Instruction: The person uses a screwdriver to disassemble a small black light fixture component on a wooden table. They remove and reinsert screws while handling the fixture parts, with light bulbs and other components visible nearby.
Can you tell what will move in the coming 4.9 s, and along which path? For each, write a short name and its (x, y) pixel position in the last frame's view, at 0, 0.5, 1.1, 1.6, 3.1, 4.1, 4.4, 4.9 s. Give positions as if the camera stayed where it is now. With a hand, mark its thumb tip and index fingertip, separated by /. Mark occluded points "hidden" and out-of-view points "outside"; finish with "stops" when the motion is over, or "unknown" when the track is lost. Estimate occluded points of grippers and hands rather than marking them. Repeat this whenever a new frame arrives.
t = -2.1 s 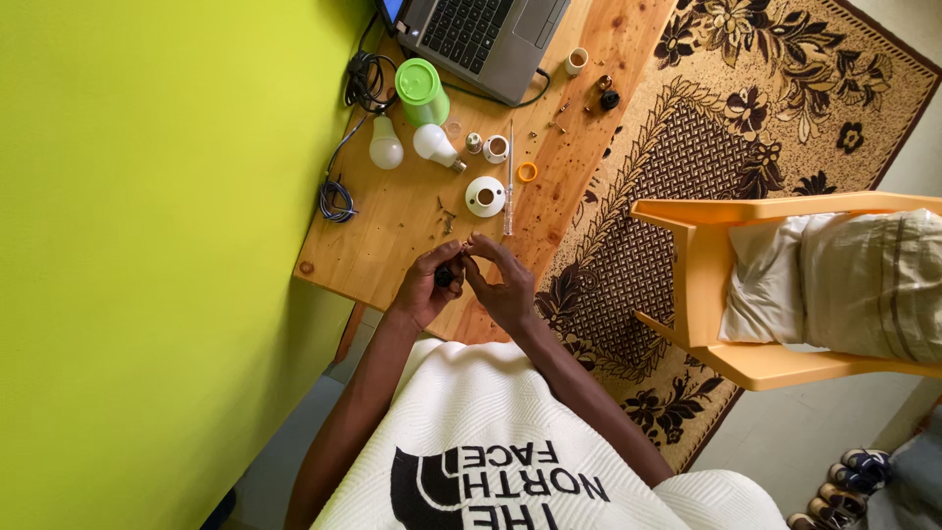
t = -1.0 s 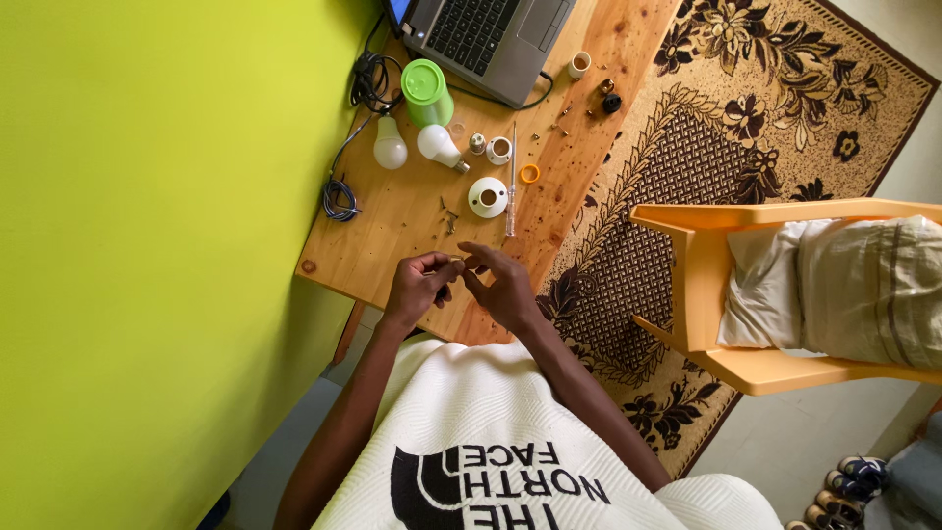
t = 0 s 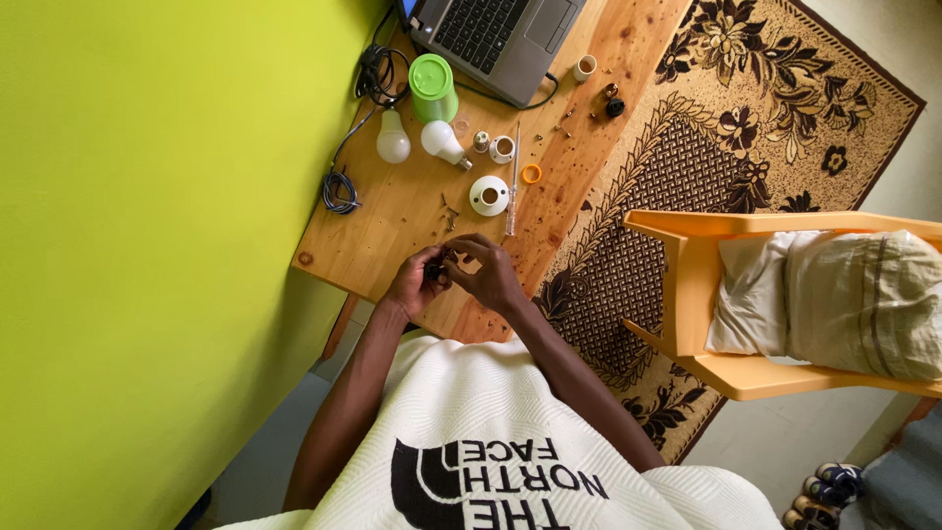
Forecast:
left hand: (438, 245)/(447, 253) (434, 243)/(444, 253) (457, 257)/(464, 253) (473, 247)/(476, 241) (469, 251)/(465, 239) (450, 267)/(439, 256) (465, 274)/(460, 269) (453, 266)/(450, 260)
right hand: (448, 266)/(448, 243) (475, 242)/(463, 229) (493, 236)/(474, 229) (489, 237)/(479, 237) (473, 249)/(463, 238) (484, 243)/(471, 245) (484, 246)/(465, 235) (494, 239)/(477, 236)

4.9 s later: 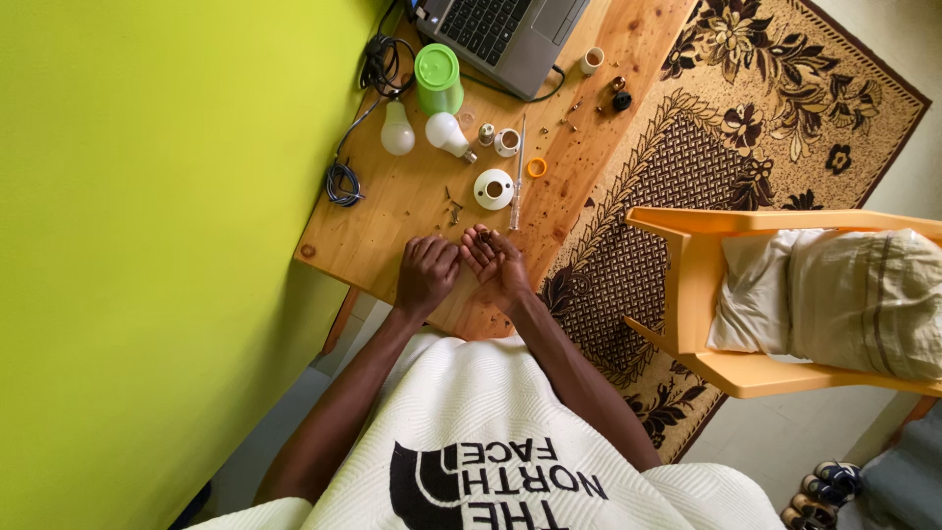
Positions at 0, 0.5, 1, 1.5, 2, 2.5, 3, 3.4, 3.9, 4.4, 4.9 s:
left hand: (455, 259)/(451, 253) (482, 255)/(481, 261) (490, 262)/(481, 264) (483, 246)/(473, 243) (463, 239)/(460, 242) (461, 238)/(454, 239) (462, 235)/(458, 235) (459, 236)/(456, 233) (448, 239)/(443, 227) stops
right hand: (496, 233)/(478, 229) (491, 230)/(470, 227) (496, 235)/(478, 228) (488, 233)/(476, 229) (478, 237)/(468, 233) (473, 240)/(462, 239) (471, 241)/(461, 240) (471, 239)/(461, 241) (470, 237)/(455, 239) (465, 242)/(451, 243) (459, 246)/(446, 238)

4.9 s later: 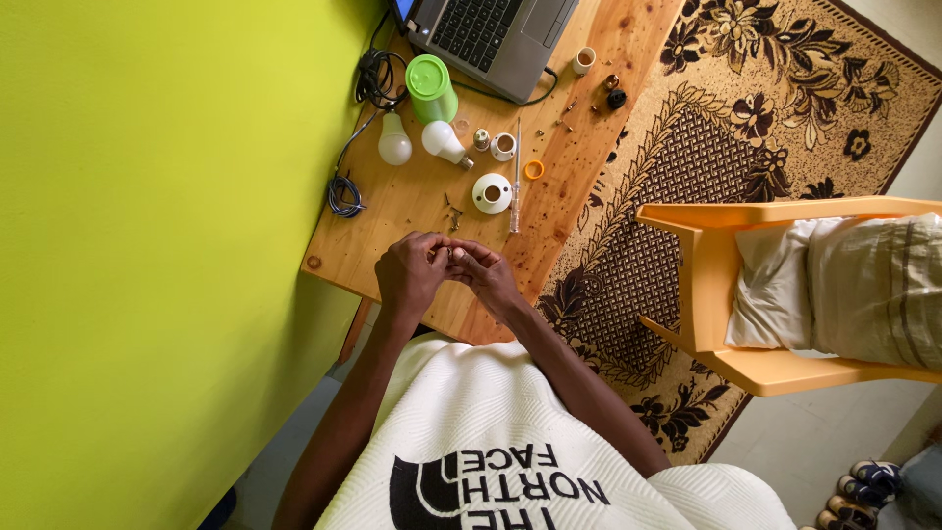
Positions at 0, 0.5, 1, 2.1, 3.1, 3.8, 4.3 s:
small black lamp socket insert: (434, 270) (434, 270) (434, 270) (434, 270) hidden (446, 266) (469, 250)
small brass terminal pin: hidden (462, 254) (459, 250) (450, 250) (438, 262) (412, 256) (444, 253)
left hand: (445, 246)/(444, 241) (455, 248)/(449, 249) (460, 270)/(453, 235) (440, 270)/(436, 242) (437, 268)/(437, 261) (410, 262)/(417, 257) (446, 266)/(441, 254)
right hand: (461, 252)/(448, 245) (466, 250)/(456, 255) (466, 244)/(452, 251) (463, 244)/(455, 255) (450, 258)/(448, 268) (444, 272)/(445, 259) (486, 245)/(472, 237)

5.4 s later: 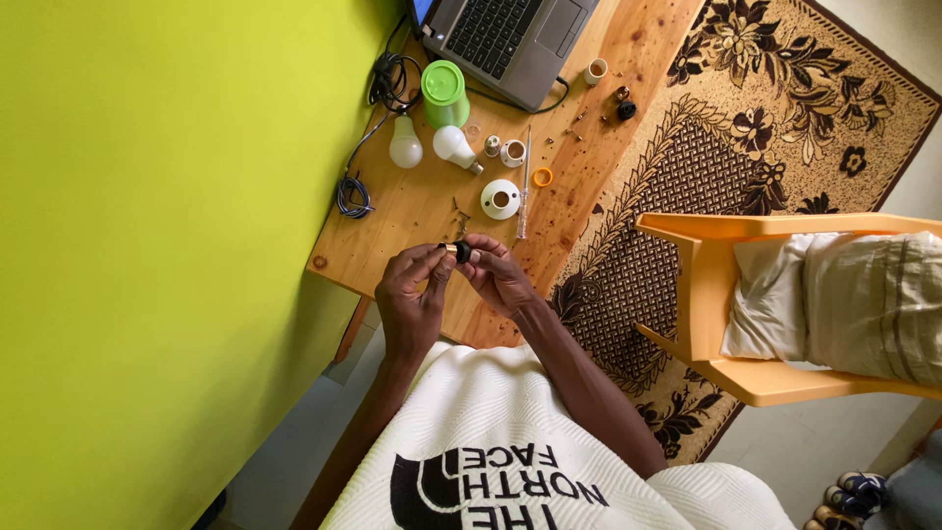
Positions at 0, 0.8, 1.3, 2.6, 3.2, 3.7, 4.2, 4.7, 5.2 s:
small black lamp socket insert: (462, 252) (458, 251) (459, 251) (462, 253) (464, 250) (465, 247) (478, 239) (549, 232) (552, 238)
left hand: (451, 260)/(447, 249) (449, 262)/(445, 250) (448, 260)/(443, 250) (453, 262)/(447, 249) (470, 261)/(453, 237) (470, 264)/(456, 239) (473, 260)/(439, 216) (533, 231)/(514, 225) (537, 237)/(521, 215)
right hand: (474, 254)/(469, 240) (470, 255)/(468, 242) (471, 257)/(468, 242) (475, 255)/(470, 241) (482, 244)/(466, 236) (483, 242)/(460, 229) (495, 235)/(474, 222) (564, 234)/(541, 213) (564, 239)/(543, 221)

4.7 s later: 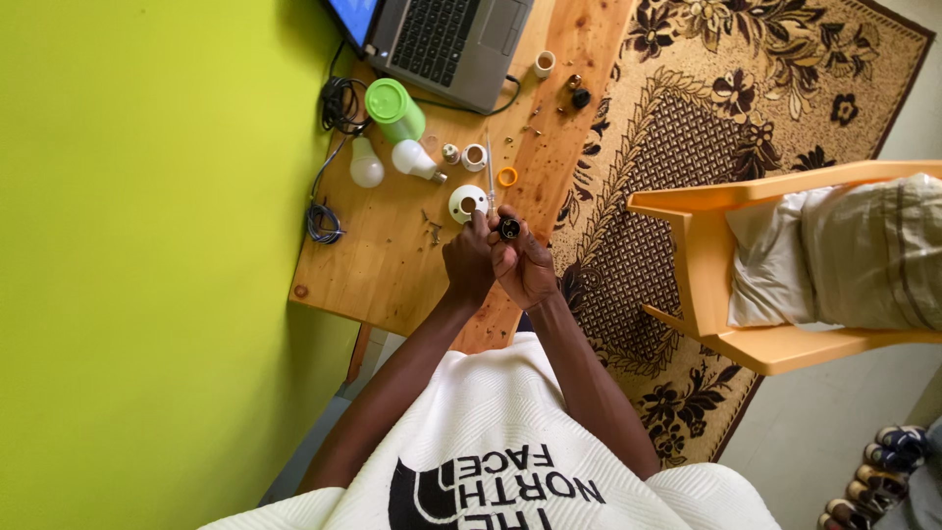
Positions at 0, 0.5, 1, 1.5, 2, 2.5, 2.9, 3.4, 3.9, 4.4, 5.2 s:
small black lamp socket insert: (508, 228) (510, 234) (504, 229) (492, 228) (485, 232) stops
clear-handled screwdriver: (490, 180) (484, 184) (420, 221) (461, 270) (466, 277) (469, 270) (468, 269) (468, 268) (463, 268) stops
left hand: (502, 227)/(483, 225) (508, 232)/(487, 213) (400, 272)/(408, 256) (449, 306)/(440, 277) (448, 309)/(446, 283) (453, 299)/(446, 273) (452, 297)/(445, 270) (452, 295)/(444, 269) (449, 292)/(441, 269) (442, 293)/(436, 265) (437, 292)/(444, 264)
right hand: (529, 225)/(503, 209) (532, 231)/(507, 216) (525, 221)/(499, 212) (513, 218)/(485, 215) (506, 218)/(478, 219) (506, 218)/(477, 219) (505, 218)/(478, 219) stops

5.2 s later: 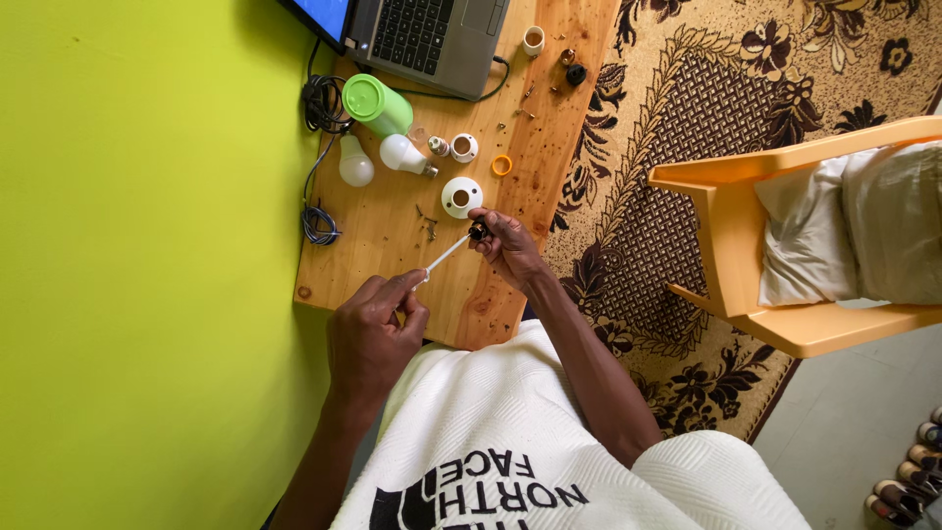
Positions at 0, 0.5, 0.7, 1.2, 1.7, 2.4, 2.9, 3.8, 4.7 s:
left hand: (414, 297)/(419, 269) (420, 301)/(429, 272) (425, 295)/(426, 272) (421, 300)/(423, 277) (415, 277)/(400, 262) (412, 278)/(412, 256) (421, 274)/(404, 287) stops
right hand: (493, 212)/(474, 215) (492, 212)/(474, 215) (492, 211)/(473, 215) (492, 210)/(472, 216) (493, 208)/(474, 214) (489, 209)/(472, 219) (489, 211)/(473, 216) (493, 202)/(476, 210) (497, 192)/(476, 204)

